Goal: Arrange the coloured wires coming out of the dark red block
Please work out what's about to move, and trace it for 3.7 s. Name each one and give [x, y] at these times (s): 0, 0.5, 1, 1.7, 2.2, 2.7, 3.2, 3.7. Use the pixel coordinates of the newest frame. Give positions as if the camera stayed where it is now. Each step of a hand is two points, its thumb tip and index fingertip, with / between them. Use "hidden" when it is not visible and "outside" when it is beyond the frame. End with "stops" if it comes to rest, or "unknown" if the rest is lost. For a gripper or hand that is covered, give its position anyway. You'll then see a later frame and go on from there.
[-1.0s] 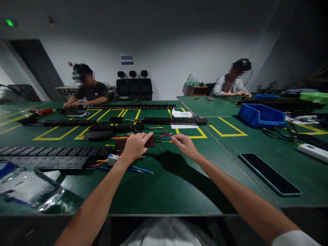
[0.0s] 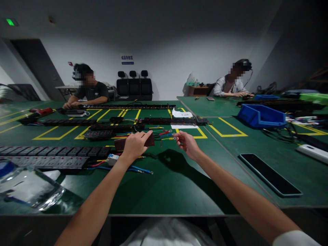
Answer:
right hand: [179, 131]/[175, 136] [175, 134]/[173, 138] [169, 140]/[167, 143] [171, 140]/[166, 142] [170, 139]/[166, 142] [172, 139]/[167, 143] [171, 140]/[168, 144] [171, 143]/[172, 147]

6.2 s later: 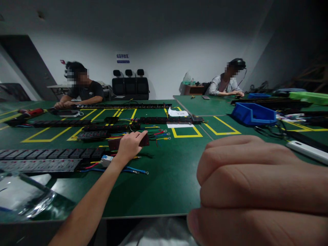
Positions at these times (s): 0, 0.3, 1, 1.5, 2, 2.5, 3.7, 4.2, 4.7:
dark red block with coloured wires: [135, 141] [136, 142] [140, 147] [140, 152] [140, 153] [141, 151] stops
left hand: [140, 143]/[146, 132] [140, 144]/[146, 132] [145, 152]/[152, 138] [143, 156]/[152, 144] [144, 156]/[152, 144] [146, 156]/[153, 143] [146, 153]/[153, 139] [147, 153]/[153, 137] [146, 154]/[152, 140]

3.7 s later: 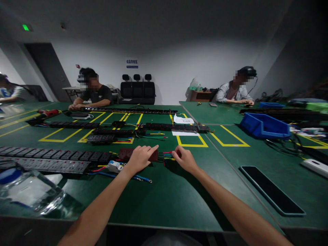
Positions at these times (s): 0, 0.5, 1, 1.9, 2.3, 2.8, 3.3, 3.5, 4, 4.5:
right hand: [173, 152]/[176, 155] [173, 152]/[176, 156] [174, 150]/[176, 157] [172, 150]/[177, 158] [173, 151]/[177, 160] [172, 151]/[177, 159] [171, 151]/[175, 159] [171, 151]/[175, 159] [193, 154]/[196, 155] [255, 183]/[265, 174]

